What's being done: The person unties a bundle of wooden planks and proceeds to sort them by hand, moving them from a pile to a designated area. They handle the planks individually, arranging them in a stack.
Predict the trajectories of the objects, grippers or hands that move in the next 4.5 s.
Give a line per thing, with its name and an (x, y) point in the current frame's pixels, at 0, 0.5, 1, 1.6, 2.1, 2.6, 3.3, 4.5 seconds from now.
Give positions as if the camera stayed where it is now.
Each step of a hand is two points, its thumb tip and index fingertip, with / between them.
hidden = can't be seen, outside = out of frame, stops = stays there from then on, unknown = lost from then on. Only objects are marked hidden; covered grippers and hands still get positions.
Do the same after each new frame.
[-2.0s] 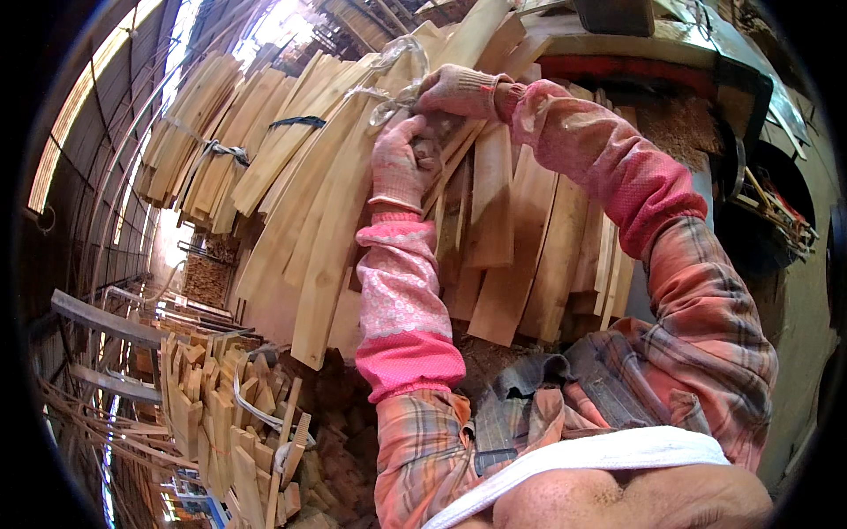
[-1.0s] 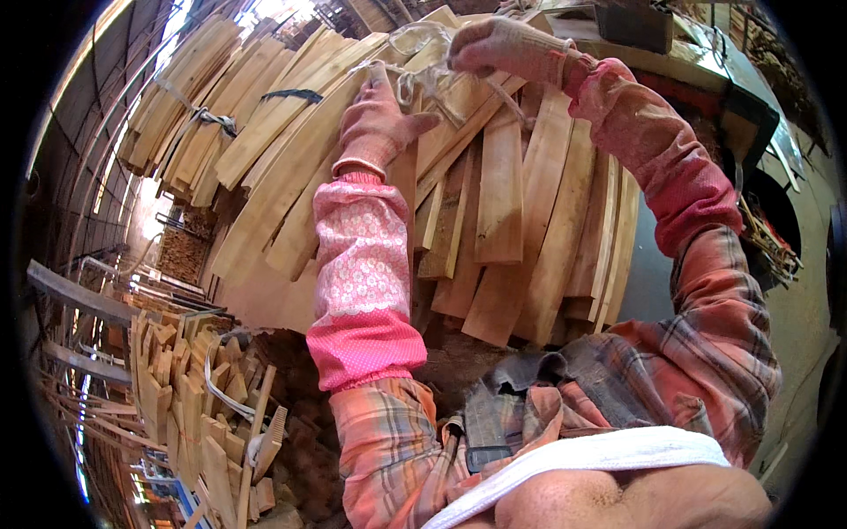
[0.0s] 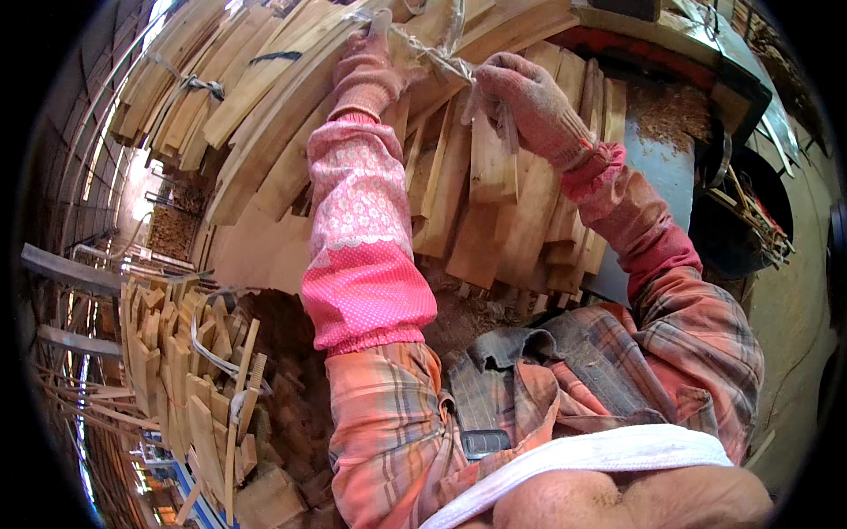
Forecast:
long white binding cord: (421, 50) (375, 58) (338, 68) (349, 65) (398, 51) (412, 64) (428, 97) (428, 97)
short white cord piece: (479, 93) (463, 40) (451, 9) (451, 9) (628, 117) (667, 129) (797, 217) hidden
left hand: (418, 67)/(382, 17) (400, 67)/(354, 32) (388, 68)/(337, 32) (404, 82)/(351, 35) (402, 57)/(355, 23) (415, 82)/(389, 38) outside (605, 133)/(592, 108)
right hand: (477, 71)/(476, 87) (348, 15)/(355, 12) (385, 134)/(405, 128) (345, 113)/(353, 107) (584, 145)/(583, 150) (663, 135)/(655, 136) (792, 211)/(791, 218) (685, 95)/(671, 87)

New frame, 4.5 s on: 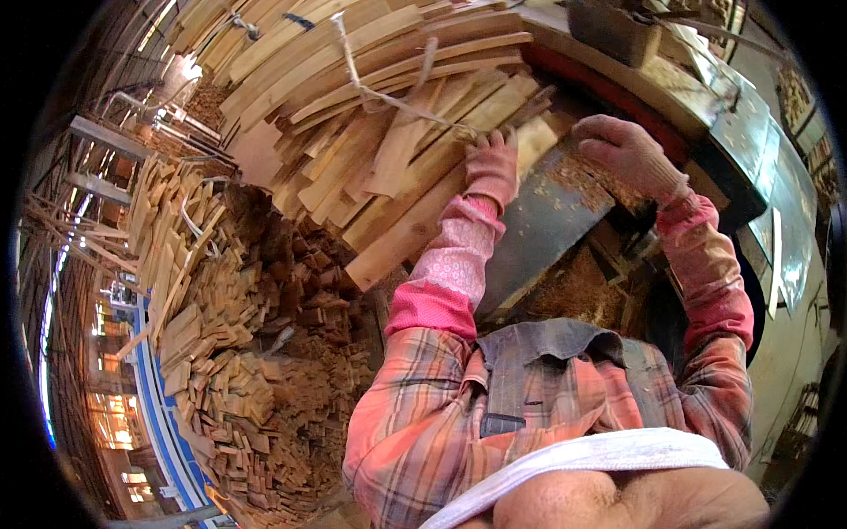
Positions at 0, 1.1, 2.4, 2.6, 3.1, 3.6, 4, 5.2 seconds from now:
long white binding cord: (371, 93) (295, 54) (397, 111) (386, 117) (390, 117) (408, 84) (473, 101) (627, 287)
left hand: (509, 160)/(509, 134) outside unknown
right hand: (590, 151)/(584, 139) outside (380, 81)/(382, 74) (399, 110)/(399, 99) (407, 112)/(410, 115) (409, 70)/(402, 68) (504, 91)/(507, 97) (775, 465)/(769, 473)

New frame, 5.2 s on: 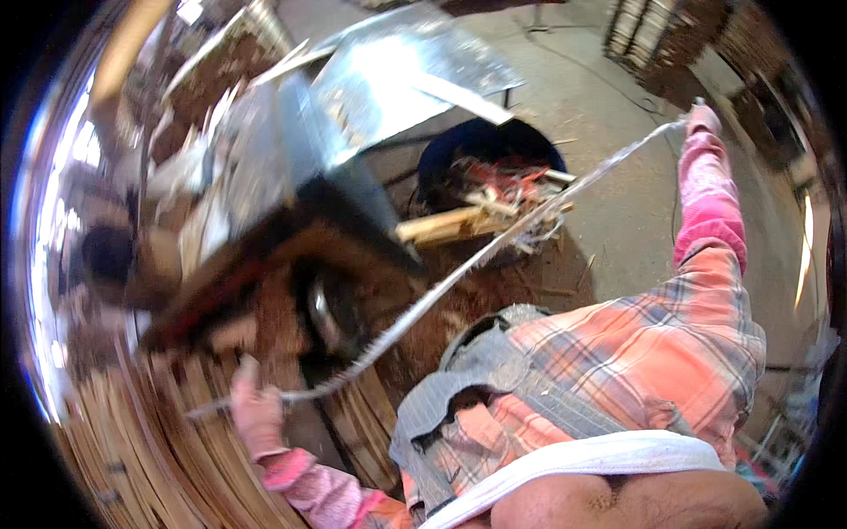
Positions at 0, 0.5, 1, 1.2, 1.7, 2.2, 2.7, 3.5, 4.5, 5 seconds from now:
long white binding cord: (463, 264) (490, 237) (556, 167) (469, 181) (516, 160) (471, 148) hidden hidden hidden hidden
pale wooden plank: (316, 459) (316, 459) (316, 459) (316, 459) (316, 459) (316, 459) (316, 459) (343, 442) (278, 336) (259, 342)
left hand: (265, 387)/(250, 361) (441, 242)/(442, 231) (544, 141)/(542, 135) (433, 164)/(432, 165) unknown

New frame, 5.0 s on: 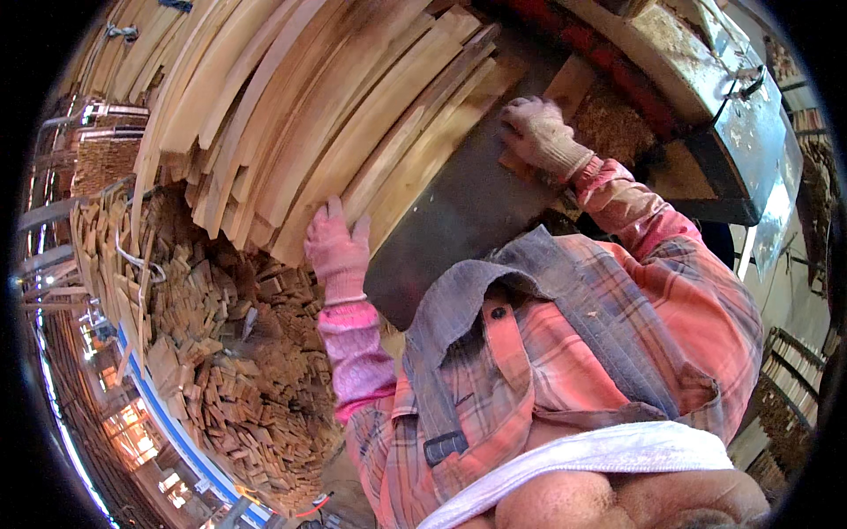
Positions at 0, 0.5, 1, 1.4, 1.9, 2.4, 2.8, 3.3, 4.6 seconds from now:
pale wooden plank: (549, 112) (576, 111) (576, 111) hidden hidden hidden hidden hidden hidden
pale wooden plank: (439, 152) (440, 154) (437, 164) (447, 164) (543, 142) (620, 117) (620, 117) (620, 117) hidden
pale wooden plank: hidden (408, 139) (404, 142) (398, 141) (426, 176) (448, 177) (547, 147) (567, 115) hidden
pale wooden plank: hidden hidden hidden hidden hidden (414, 165) (414, 165) (484, 157) (582, 124)
pale wooden plank: hidden hidden hidden hidden hidden hidden (423, 127) (423, 127) (527, 136)
left hand: (364, 222)/(330, 197) (350, 221)/(323, 185) (346, 210)/(323, 179) (343, 195)/(327, 163) (370, 220)/(349, 189) (388, 290)/(362, 278) (359, 262)/(327, 247) (404, 251)/(389, 232) (340, 258)/(308, 259)
right hand: (504, 139)/(507, 126) (389, 221)/(379, 198) (410, 200)/(411, 181) (428, 189)/(418, 177) (540, 118)/(532, 107) (419, 213)/(401, 191) (512, 134)/(519, 127) (453, 161)/(450, 145) (499, 102)/(500, 88)

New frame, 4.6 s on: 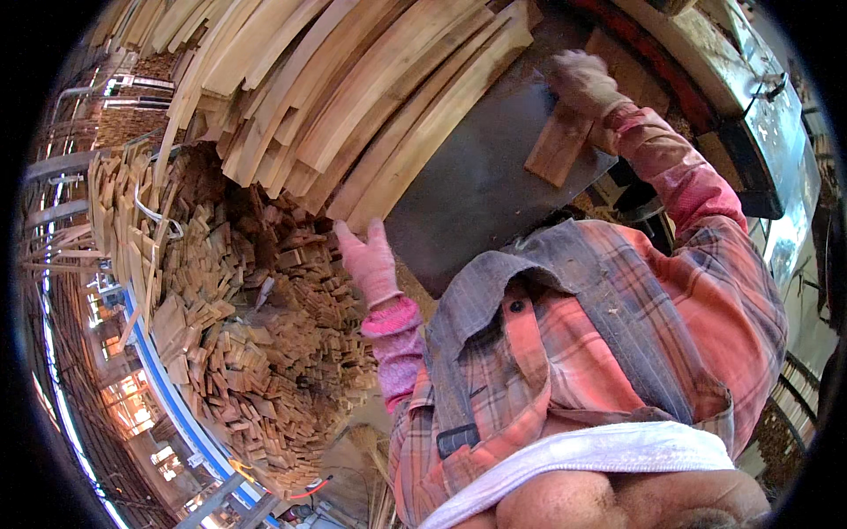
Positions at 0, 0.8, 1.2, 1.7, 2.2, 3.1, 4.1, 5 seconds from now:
pale wooden plank: (572, 116) (629, 84) (629, 84) hidden hidden hidden hidden hidden
pale wooden plank: (434, 122) (565, 114) (593, 91) (593, 91) (593, 91) hidden hidden hidden
pale wooden plank: (410, 112) (480, 100) (508, 116) (535, 118) (590, 98) (590, 98) hidden hidden
pale wooden plank: hidden (393, 64) (393, 64) (402, 34) (469, 67) (566, 106) hidden hidden
pale wooden plank: hidden hidden hidden hidden (347, 36) (340, 50) (567, 116) (631, 95)
pale wooden plank: hidden hidden hidden hidden hidden hidden (392, 9) (568, 102)
left hand: (375, 220)/(340, 220) (437, 204)/(399, 175) (458, 218)/(431, 184) (362, 122)/(331, 90) (415, 161)/(379, 119) (296, 166)/(260, 130) (374, 96)/(332, 64) (360, 112)/(321, 98)
right hand: (546, 82)/(546, 70) (555, 83)/(555, 78) (471, 127)/(474, 118) (544, 84)/(548, 79) (503, 114)/(494, 98) (562, 73)/(562, 60) (558, 83)/(556, 69) (559, 76)/(556, 67)

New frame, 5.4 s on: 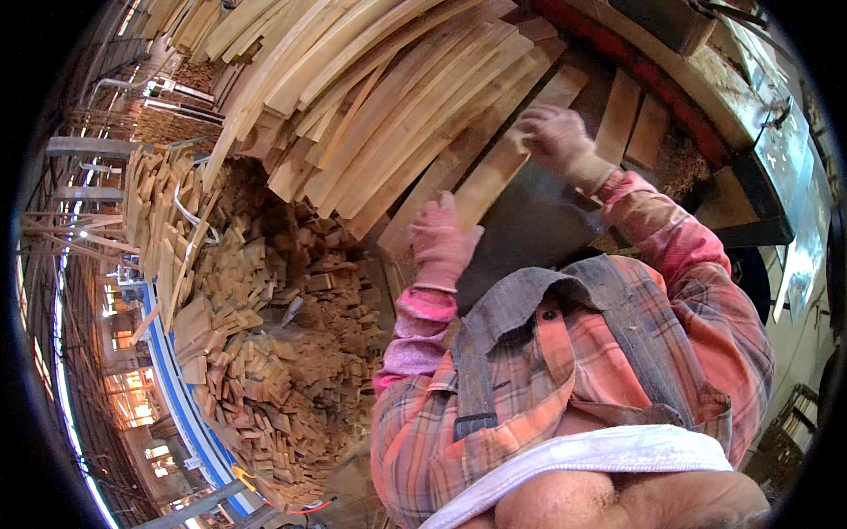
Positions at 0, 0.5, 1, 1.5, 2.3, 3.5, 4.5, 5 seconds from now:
pale wooden plank: (513, 152) (573, 151) (599, 148) (628, 138) (628, 138) hidden hidden hidden
pale wooden plank: (397, 106) (388, 109) (466, 135) (547, 174) (625, 131) (625, 131) hidden hidden
pale wooden plank: hidden hidden hidden (467, 163) (555, 162) (668, 139) (668, 139) hidden
pale wooden plank: hidden hidden hidden (455, 127) (455, 127) (567, 159) (638, 134) (638, 134)
pale wooden plank: hidden hidden hidden hidden hidden (453, 115) (568, 151) (615, 147)
pale wooden plank: hidden hidden hidden hidden hidden (421, 113) (421, 113) (449, 133)
left hand: (477, 230)/(445, 194) (341, 179)/(304, 181) (427, 253)/(389, 237) (490, 244)/(460, 217) (509, 243)/(483, 215) (407, 202)/(370, 166) (392, 225)/(378, 182) (375, 220)/(371, 202)
right hand: (528, 143)/(522, 127) (564, 141)/(563, 133) (597, 115)/(598, 104) (525, 181)/(524, 172) (527, 166)/(523, 148) (553, 152)/(551, 139) (565, 135)/(561, 126) (603, 105)/(605, 97)

